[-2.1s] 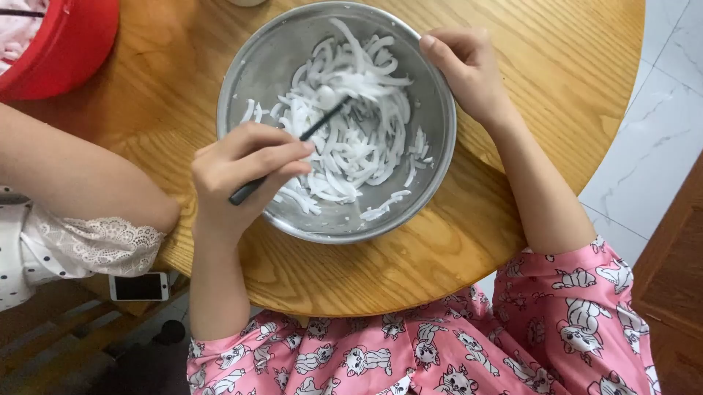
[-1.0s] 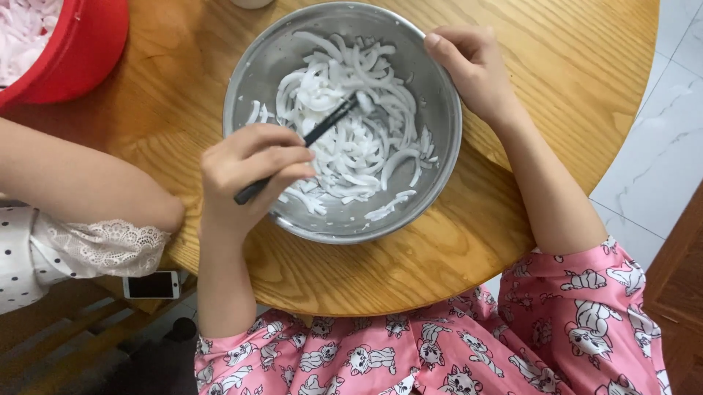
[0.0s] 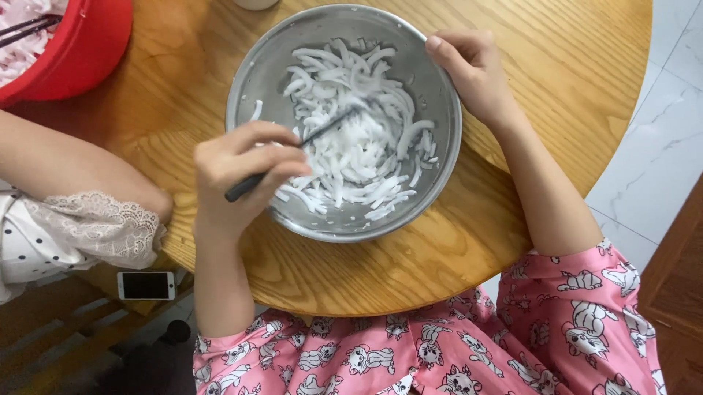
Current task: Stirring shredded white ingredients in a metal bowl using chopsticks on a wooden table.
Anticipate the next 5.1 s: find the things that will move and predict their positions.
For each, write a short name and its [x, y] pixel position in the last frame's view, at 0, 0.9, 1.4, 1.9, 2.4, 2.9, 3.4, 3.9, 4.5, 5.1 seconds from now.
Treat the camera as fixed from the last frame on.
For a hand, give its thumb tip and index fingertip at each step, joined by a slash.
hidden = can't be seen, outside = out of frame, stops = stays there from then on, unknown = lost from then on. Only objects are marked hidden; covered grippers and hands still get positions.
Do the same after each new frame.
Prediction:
pair of black chopsticks: [294, 149] [301, 170] [260, 145] [212, 185] [289, 135] [276, 138] [211, 153] [265, 171] [235, 141] [196, 141]
left hand: [305, 172]/[303, 163] [309, 172]/[302, 176] [250, 136]/[268, 148] [160, 156]/[214, 195] [301, 144]/[292, 139] [260, 116]/[277, 131] [152, 100]/[224, 153] [272, 149]/[276, 179] [212, 132]/[230, 139] [204, 125]/[189, 110]

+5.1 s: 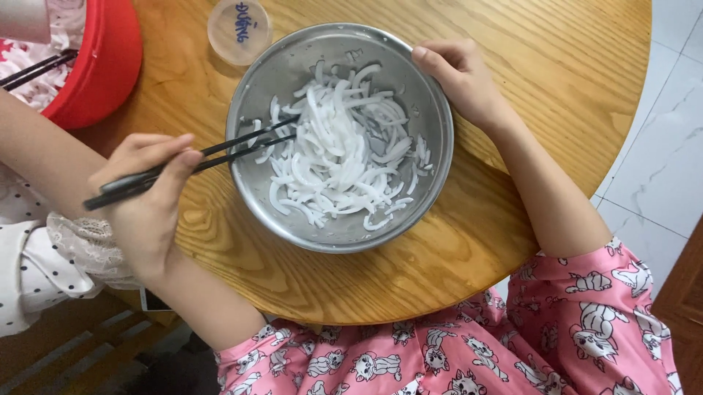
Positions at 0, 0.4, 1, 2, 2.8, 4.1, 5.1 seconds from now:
pair of black chopsticks: [194, 162] [263, 159] [262, 171] [237, 163] [286, 182] [286, 180] [293, 194]
left hand: [202, 146]/[187, 134] [276, 153]/[269, 139] [249, 163]/[235, 153] [252, 158]/[253, 153] [297, 185]/[310, 190] [301, 178]/[314, 178] [325, 207]/[323, 191]
right hand: [413, 49]/[440, 80] [417, 53]/[409, 85] [422, 55]/[418, 88] [419, 51]/[421, 85] [416, 52]/[403, 76] [416, 50]/[403, 71] [416, 52]/[395, 65]

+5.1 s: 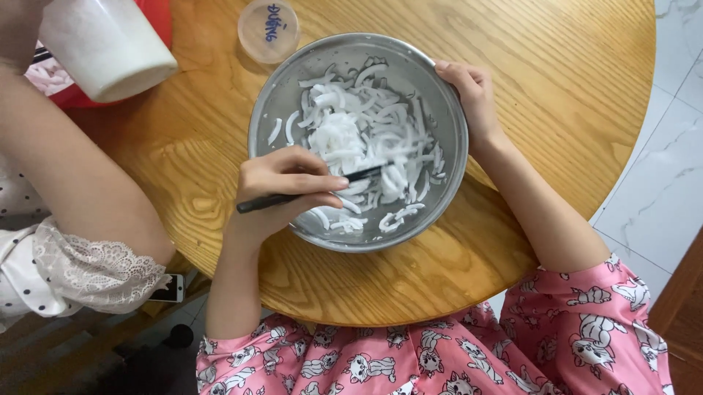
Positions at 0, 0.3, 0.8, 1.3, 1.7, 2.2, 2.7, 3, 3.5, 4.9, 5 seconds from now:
pair of black chopsticks: [315, 187] [276, 158] [271, 200] [269, 164] [271, 203] [245, 169] [322, 183] [274, 163] [295, 192] [392, 198] [413, 168]
metal bowl of white shreds: [358, 143] [357, 142] [356, 142] [356, 142] [356, 142] [356, 141] [356, 141] [356, 141] [355, 142] [350, 156] [350, 156]
left hand: [344, 203]/[344, 186] [299, 182]/[288, 165] [250, 196]/[280, 212] [274, 164]/[270, 169] [268, 190]/[291, 211] [244, 168]/[258, 177] [337, 197]/[341, 193] [283, 161]/[281, 166] [319, 202]/[321, 185] [399, 209]/[394, 194] [396, 195]/[385, 150]
right hand: [439, 65]/[418, 76] [439, 65]/[418, 81] [438, 64]/[420, 82] [438, 64]/[414, 74] [438, 64]/[421, 82] [440, 63]/[422, 84] [437, 64]/[425, 86] [437, 64]/[422, 82] [437, 65]/[417, 80] [348, 262]/[327, 154] [381, 154]/[364, 141]

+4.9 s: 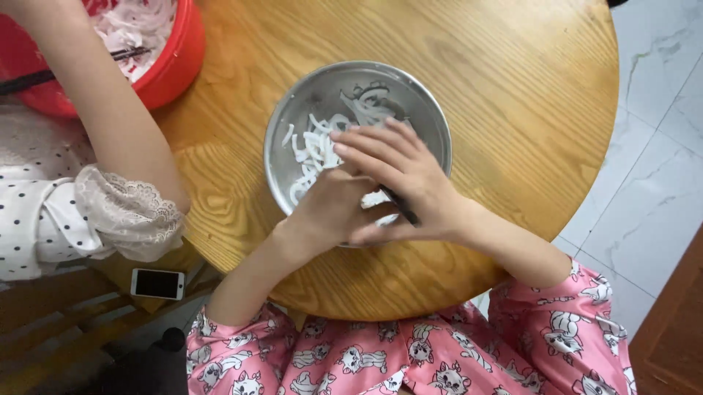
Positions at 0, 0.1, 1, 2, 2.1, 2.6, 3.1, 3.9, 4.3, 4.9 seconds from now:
pair of black chopsticks: [390, 195] [408, 167] [463, 127] [464, 118] [461, 124] [456, 111] [431, 157] [386, 151] [423, 171] [420, 147]
metal bowl of white shreds: [357, 154] [357, 154] [358, 155] [362, 176] [363, 175] [363, 174] [362, 174] [363, 174] [368, 171] [370, 171]
left hand: [395, 205]/[392, 192] [393, 191]/[385, 152] [249, 83]/[307, 91] [267, 104]/[276, 92] [276, 108]/[287, 116] [284, 124]/[290, 127] [286, 121]/[292, 121] [285, 120]/[290, 122] stops
right hand: [350, 244]/[338, 152] [382, 154]/[369, 144] [486, 68]/[465, 135] [490, 45]/[481, 108] [474, 58]/[475, 113] [496, 73]/[459, 103] [431, 102]/[436, 143] [395, 136]/[385, 150] [421, 137]/[422, 176] [412, 145]/[419, 147]

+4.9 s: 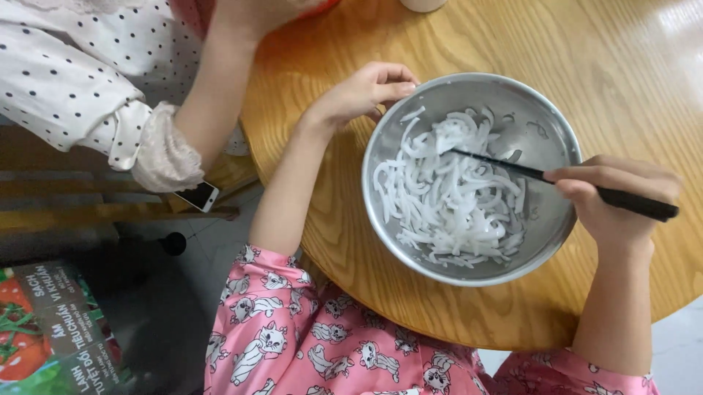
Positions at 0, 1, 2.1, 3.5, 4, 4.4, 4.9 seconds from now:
pair of black chopsticks: [560, 180] [642, 204] [604, 199] [593, 194] [613, 189] [607, 174] [611, 185]
right hand: [556, 175]/[555, 179] [685, 162]/[605, 201] [637, 169]/[584, 203] [616, 145]/[581, 185] [635, 149]/[590, 198] [606, 137]/[582, 168] [640, 143]/[590, 192]

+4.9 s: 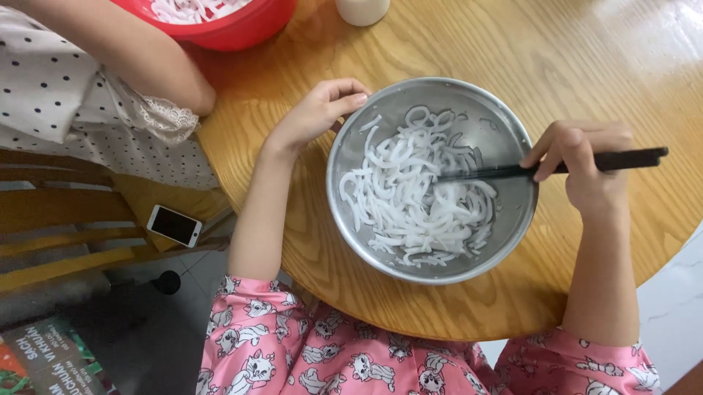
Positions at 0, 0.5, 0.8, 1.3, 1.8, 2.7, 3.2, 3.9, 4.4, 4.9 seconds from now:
pair of black chopsticks: [551, 168] [546, 160] [534, 188] [535, 186] [536, 185] [565, 160] [589, 201] [483, 170] [572, 214] [484, 173]
left hand: [368, 98]/[376, 108] [366, 98]/[373, 109] [368, 96]/[374, 109] [289, 109]/[292, 123] [285, 120]/[296, 149] [326, 80]/[351, 99] [360, 96]/[357, 113] stops
right hand: [566, 126]/[537, 176] [533, 138]/[529, 161] [562, 149]/[526, 188] [556, 140]/[527, 181] [551, 135]/[524, 179] [598, 142]/[562, 170] [584, 163]/[565, 213] [462, 195]/[464, 172] [593, 200]/[550, 230] [459, 199]/[462, 179]

